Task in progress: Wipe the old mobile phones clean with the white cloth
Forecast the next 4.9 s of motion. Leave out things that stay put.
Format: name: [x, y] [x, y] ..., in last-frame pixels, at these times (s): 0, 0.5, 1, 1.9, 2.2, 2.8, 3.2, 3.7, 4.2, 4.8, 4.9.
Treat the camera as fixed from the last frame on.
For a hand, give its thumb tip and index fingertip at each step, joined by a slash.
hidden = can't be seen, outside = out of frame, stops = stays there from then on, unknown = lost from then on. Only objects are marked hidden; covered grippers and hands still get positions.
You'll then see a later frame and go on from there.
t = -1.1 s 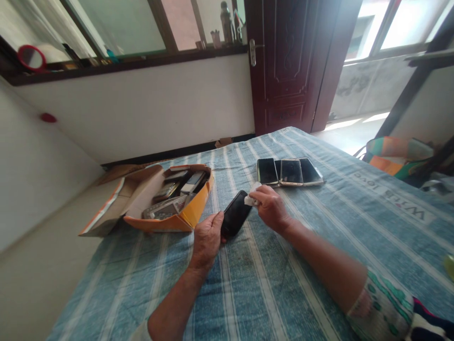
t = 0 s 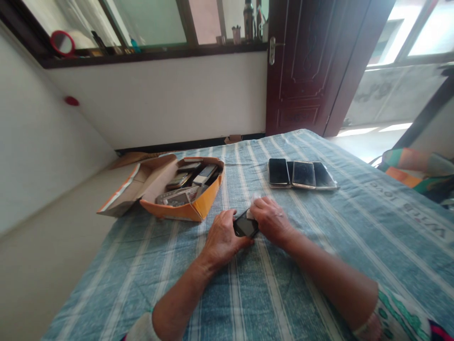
black smartphone: [246, 224] [249, 224] [244, 224] [251, 220] [250, 223] [250, 223] [253, 217] [253, 216] [243, 226] [250, 222] [249, 222]
white cloth: [250, 214] [253, 209] [247, 222] [251, 222] [255, 221] [252, 225] [239, 222] [237, 220] [244, 220] [259, 207] [258, 211]
left hand: [250, 241]/[239, 215] [251, 240]/[239, 209] [252, 240]/[238, 210] [245, 247]/[241, 212] [242, 248]/[241, 212] [240, 249]/[242, 213] [238, 247]/[241, 221] [241, 246]/[241, 219] [247, 244]/[241, 220] stops
right hand: [254, 213]/[252, 219] [257, 209]/[256, 216] [251, 222]/[253, 227] [254, 229]/[254, 237] [257, 227]/[257, 236] [252, 235]/[254, 243] [238, 236]/[238, 238] [238, 235]/[240, 240] [247, 218]/[247, 223] [267, 209]/[263, 215] [263, 215]/[260, 221]

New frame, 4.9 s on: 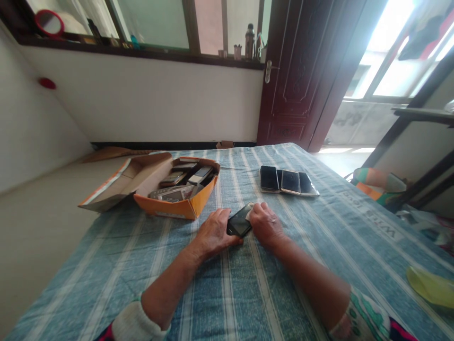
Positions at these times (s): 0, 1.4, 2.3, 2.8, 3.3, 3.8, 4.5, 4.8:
white cloth: [250, 213] [251, 216] [255, 212] [259, 211] [250, 213] [250, 213] [247, 208] [248, 207]
right hand: [254, 216]/[251, 222] [256, 217]/[253, 225] [260, 214]/[256, 221] [267, 215]/[262, 222] [253, 218]/[251, 225] [252, 219]/[251, 225] [248, 208]/[247, 212] [233, 217]/[234, 220]

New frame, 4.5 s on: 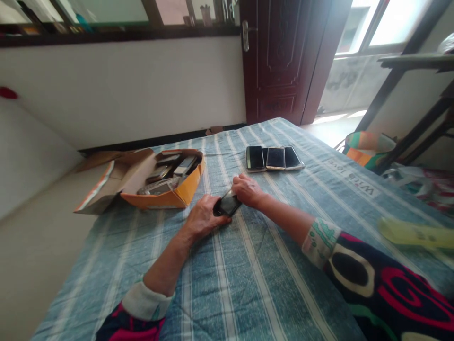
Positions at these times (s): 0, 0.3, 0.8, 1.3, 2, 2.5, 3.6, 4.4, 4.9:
white cloth: [233, 190] [235, 190] [236, 190] [246, 193] [247, 197] [240, 205] [230, 208] stops
right hand: [234, 190]/[235, 194] [221, 201]/[223, 203] [239, 186]/[237, 190] [252, 193]/[247, 197] [253, 196]/[249, 200] [246, 206]/[242, 211] [231, 212]/[231, 218] stops

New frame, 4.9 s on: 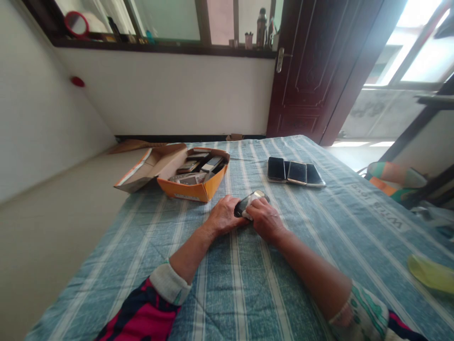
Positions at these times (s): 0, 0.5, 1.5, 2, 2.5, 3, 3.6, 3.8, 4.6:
white cloth: [248, 210] [254, 205] [255, 204] [271, 208] [277, 213] [275, 215] [276, 216] [277, 216] [281, 218]
gold-edged smartphone: [297, 171] [297, 171] [297, 171] [297, 171] [297, 171] [297, 165] [311, 170] [311, 170] [299, 167]
dark smartphone: [277, 168] [277, 168] [277, 168] [277, 168] [277, 168] [277, 168] [294, 165] [294, 166] hidden
left hand: [247, 221]/[240, 210] [248, 223]/[242, 208] [247, 221]/[242, 207] [245, 219]/[242, 203] [271, 188]/[268, 179] [298, 181]/[299, 175] [296, 174]/[292, 172] [288, 173]/[285, 171] [310, 184]/[306, 175]
right hand: [250, 214]/[249, 218] [259, 205]/[256, 211] [261, 203]/[256, 209] [268, 207]/[263, 206] [274, 214]/[269, 210] [276, 218]/[269, 214] [277, 218]/[271, 215] [277, 218]/[272, 215] [278, 216]/[270, 211]

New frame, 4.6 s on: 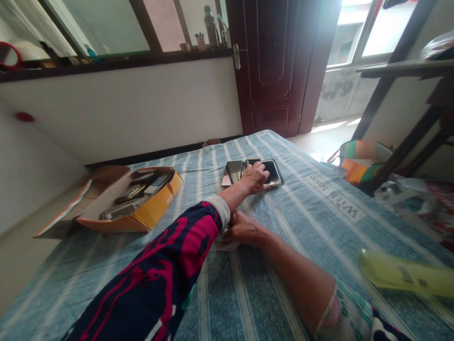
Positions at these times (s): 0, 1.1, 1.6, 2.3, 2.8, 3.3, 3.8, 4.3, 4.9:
left hand: [271, 188]/[266, 178] [231, 182]/[231, 180] [201, 215]/[201, 207] [227, 197]/[220, 186] [239, 187]/[233, 171] [240, 183]/[233, 168] [242, 187]/[233, 172] [241, 189]/[234, 176] [198, 229]/[196, 208]

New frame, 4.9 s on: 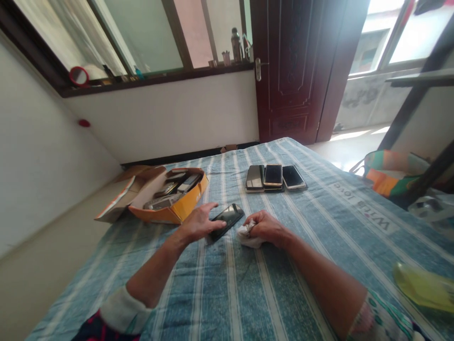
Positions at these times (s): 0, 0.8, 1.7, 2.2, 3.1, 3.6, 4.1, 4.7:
black smartphone: [226, 221] [234, 222] [239, 229] [244, 222] [238, 232] [237, 226] stops
white cloth: [248, 235] [253, 214] [242, 226] [230, 229] [239, 224] [241, 220] [236, 218] [238, 221]
left hand: [225, 223]/[223, 204] [226, 240]/[224, 216] [233, 245]/[230, 219] [234, 244]/[229, 217] [234, 244]/[230, 215] [241, 241]/[233, 212] [243, 240]/[236, 212] [243, 239]/[237, 216]
right hand: [248, 237]/[242, 233] [248, 216]/[247, 214] [241, 230]/[243, 239] [229, 237]/[231, 242] [240, 225]/[238, 226] [242, 222]/[244, 225] [237, 232]/[239, 237] [241, 233]/[241, 238]

